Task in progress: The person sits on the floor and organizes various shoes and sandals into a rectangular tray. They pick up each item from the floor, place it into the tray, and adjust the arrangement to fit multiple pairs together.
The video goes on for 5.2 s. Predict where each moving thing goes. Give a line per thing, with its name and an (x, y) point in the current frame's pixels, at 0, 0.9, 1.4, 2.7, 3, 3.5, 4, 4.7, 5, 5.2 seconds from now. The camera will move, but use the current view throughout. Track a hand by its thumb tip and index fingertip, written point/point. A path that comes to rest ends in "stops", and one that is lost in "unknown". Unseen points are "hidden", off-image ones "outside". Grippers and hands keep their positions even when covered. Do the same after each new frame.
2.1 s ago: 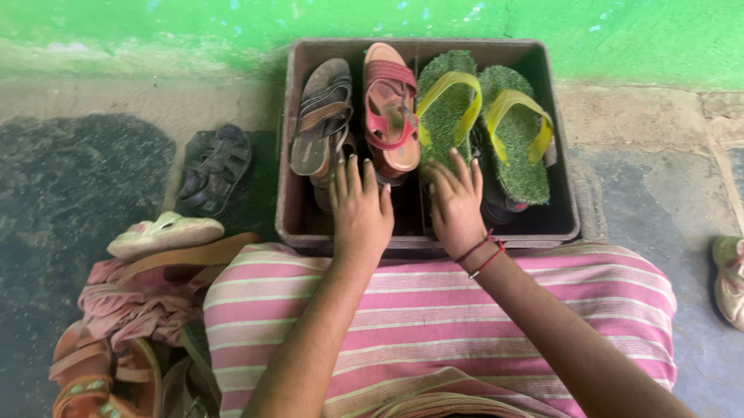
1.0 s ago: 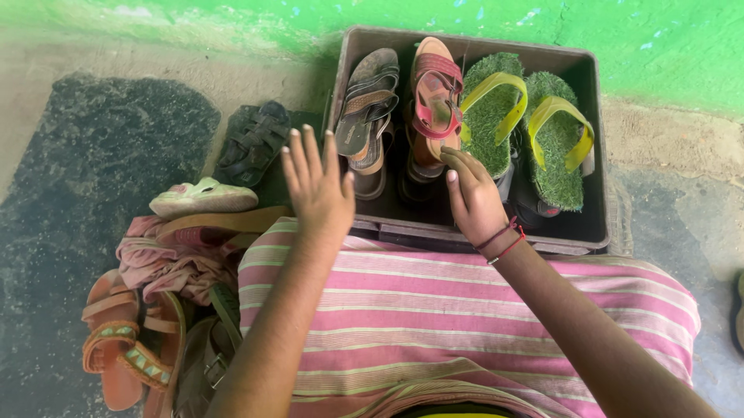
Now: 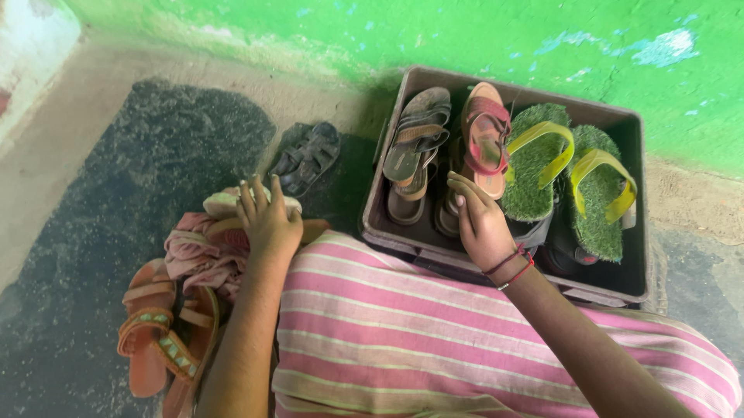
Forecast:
red strappy wedge sandal: (238, 235) (265, 230) (268, 229) (424, 220) (435, 225) (429, 212) (435, 201) (434, 178) (430, 147) (429, 130)
left hand: (296, 211)/(274, 176) (276, 262)/(278, 225) (260, 234)/(259, 206) (405, 150)/(440, 119) (453, 187)/(478, 144) (456, 184)/(473, 147) (434, 213)/(423, 191) (444, 211)/(426, 171) (422, 182)/(419, 144) (417, 165)/(416, 127)
right hand: (459, 197)/(451, 183) (445, 206)/(438, 194) (453, 212)/(445, 201) (469, 208)/(449, 209) (452, 221)/(440, 210) (438, 221)/(431, 203) (457, 220)/(443, 204) (465, 216)/(449, 198) (452, 184)/(437, 168) (452, 170)/(441, 153)

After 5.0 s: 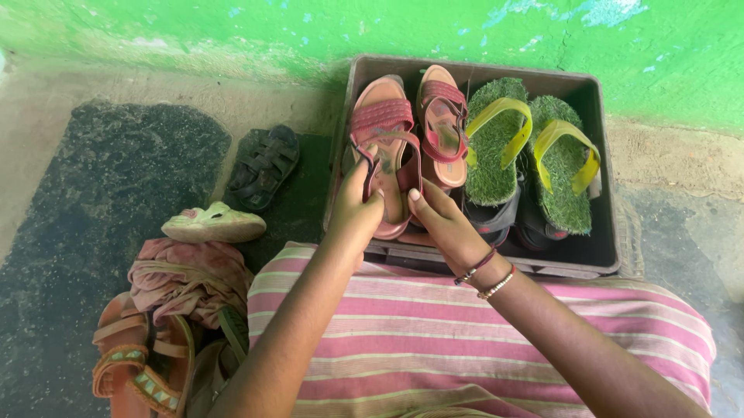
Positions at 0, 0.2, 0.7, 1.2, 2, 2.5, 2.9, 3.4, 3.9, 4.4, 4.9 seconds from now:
red strappy wedge sandal: (385, 153) (382, 136) (387, 125) (388, 125) (375, 115) (378, 117) (377, 121) stops
left hand: (381, 191)/(374, 150) (374, 173)/(369, 132) (375, 151)/(362, 114) (380, 139)/(371, 114) (387, 173)/(370, 122) (383, 174)/(359, 123) (383, 176)/(363, 129) (384, 177)/(364, 133) (382, 183)/(363, 136) stops
right hand: (410, 191)/(396, 173) (410, 175)/(399, 156) (399, 149)/(393, 145) (402, 141)/(393, 148) (382, 137)/(377, 123) (379, 151)/(371, 135) (382, 161)/(372, 137) (380, 175)/(361, 156) (368, 162)/(363, 134) (370, 166)/(363, 140) (367, 169)/(355, 147)

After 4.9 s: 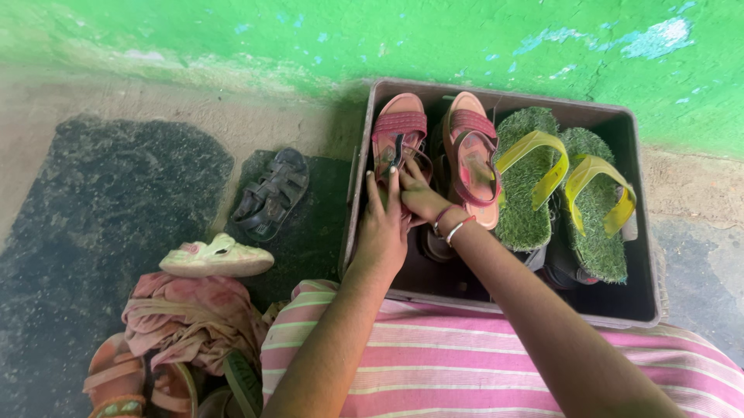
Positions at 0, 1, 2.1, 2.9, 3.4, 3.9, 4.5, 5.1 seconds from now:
left hand: (407, 219)/(392, 168) (404, 219)/(387, 168) (422, 250)/(420, 207) (443, 266)/(442, 226) (407, 270)/(397, 230) (341, 281)/(328, 245) (273, 305)/(254, 275) (228, 355)/(202, 329)
right hand: (386, 195)/(373, 170) (446, 222)/(437, 203) (543, 268)/(528, 251) (578, 282)/(564, 264) (550, 278)/(535, 260) (499, 272)/(484, 254) (451, 282)/(433, 264) (425, 287)/(405, 274)

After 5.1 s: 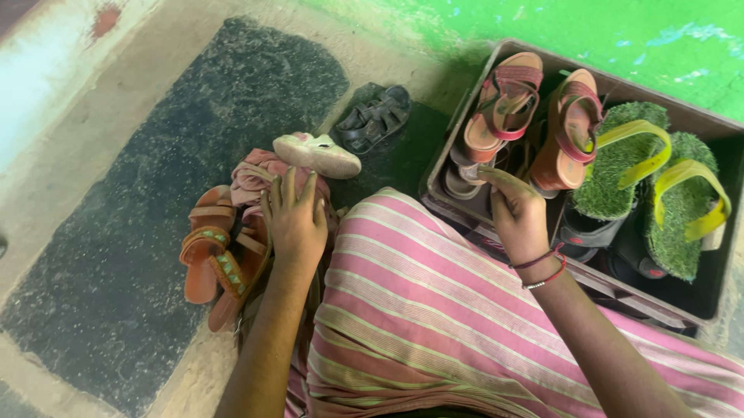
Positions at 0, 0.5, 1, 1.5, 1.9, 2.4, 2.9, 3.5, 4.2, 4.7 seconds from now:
olive buckled thong sandal (left foot): (249, 319) hidden hidden hidden hidden (274, 304) (276, 297) (290, 206) (474, 129) (612, 154)
olive buckled thong sandal (right foot): (316, 252) (316, 252) (313, 269) (307, 261) (315, 229) (331, 206) stops
left hand: (320, 203)/(311, 174) (293, 249)/(278, 222) (301, 271)/(296, 247) (301, 232)/(301, 230) (299, 201)/(291, 177) (293, 301)/(285, 276) (290, 295)/(287, 270) (277, 205)/(286, 166) (429, 100)/(453, 58) (566, 128)/(586, 89)
right hand: (496, 189)/(483, 172) (485, 193)/(472, 178) (489, 196)/(474, 181) (492, 197)/(477, 184) (498, 195)/(481, 179) (496, 189)/(479, 173) (497, 194)/(480, 180) (504, 196)/(486, 181) (494, 209)/(482, 197) (527, 245)/(580, 208)

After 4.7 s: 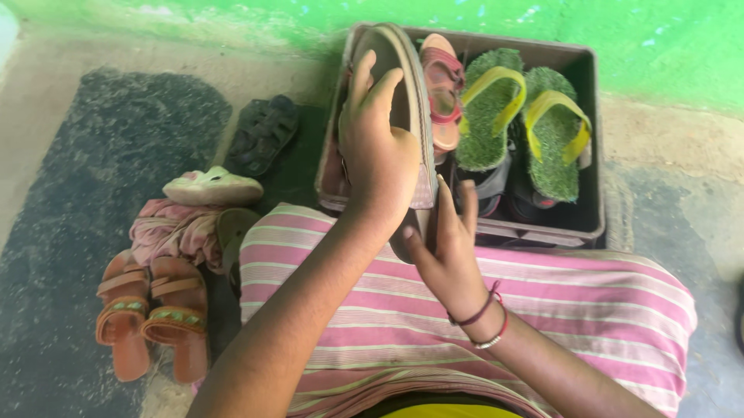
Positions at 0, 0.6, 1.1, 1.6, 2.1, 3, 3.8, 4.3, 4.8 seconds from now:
olive buckled thong sandal (left foot): (401, 139) (472, 133) (505, 118) (509, 106) (502, 109) (501, 105) (493, 111) (496, 104) (496, 103)
left hand: (396, 113)/(396, 74) (449, 136)/(429, 90) (487, 165)/(483, 145) (496, 144)/(487, 129) (491, 159)/(479, 122) (490, 155)/(484, 127) (493, 163)/(484, 133) (491, 158)/(483, 121) (489, 157)/(479, 125)
right hand: (410, 229)/(441, 181) (493, 185)/(508, 147) (524, 172)/(534, 143) (524, 158)/(537, 137) (513, 153)/(528, 137) (533, 131)/(537, 113) (484, 158)/(510, 108) (490, 144)/(519, 97) (507, 157)/(522, 126)

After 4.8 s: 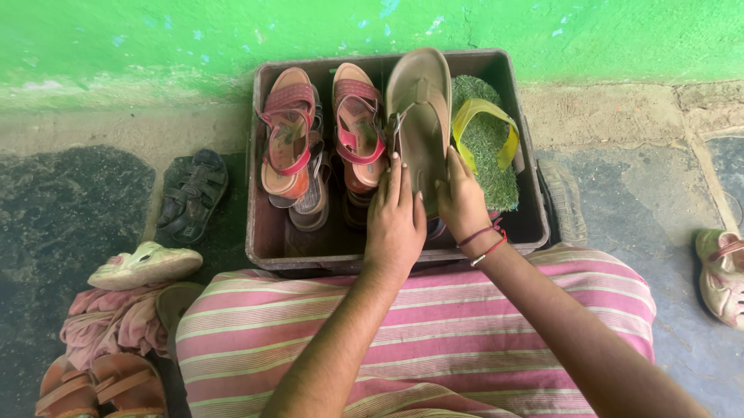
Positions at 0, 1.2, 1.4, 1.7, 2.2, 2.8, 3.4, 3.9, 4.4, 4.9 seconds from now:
olive buckled thong sandal (right foot): (171, 311) (171, 311) (171, 311) (171, 311) (171, 311) (171, 311) (171, 311) (171, 311) (184, 347) (132, 378)
left hand: (419, 195)/(403, 162) (386, 224)/(381, 182) (362, 228)/(347, 182) (301, 245)/(274, 198) (152, 321)/(107, 293) (103, 380)/(44, 364) outside (170, 398)/(154, 395) (171, 373)/(163, 368) (89, 391)/(76, 380)
right hand: (444, 182)/(451, 148) (460, 193)/(454, 176) (448, 196)/(442, 175) (419, 202)/(411, 180) (349, 221)/(344, 198) (266, 268)/(256, 243) (216, 316)/(207, 293) (228, 329)/(221, 307) (245, 323)/(237, 303) (260, 316)/(254, 295)

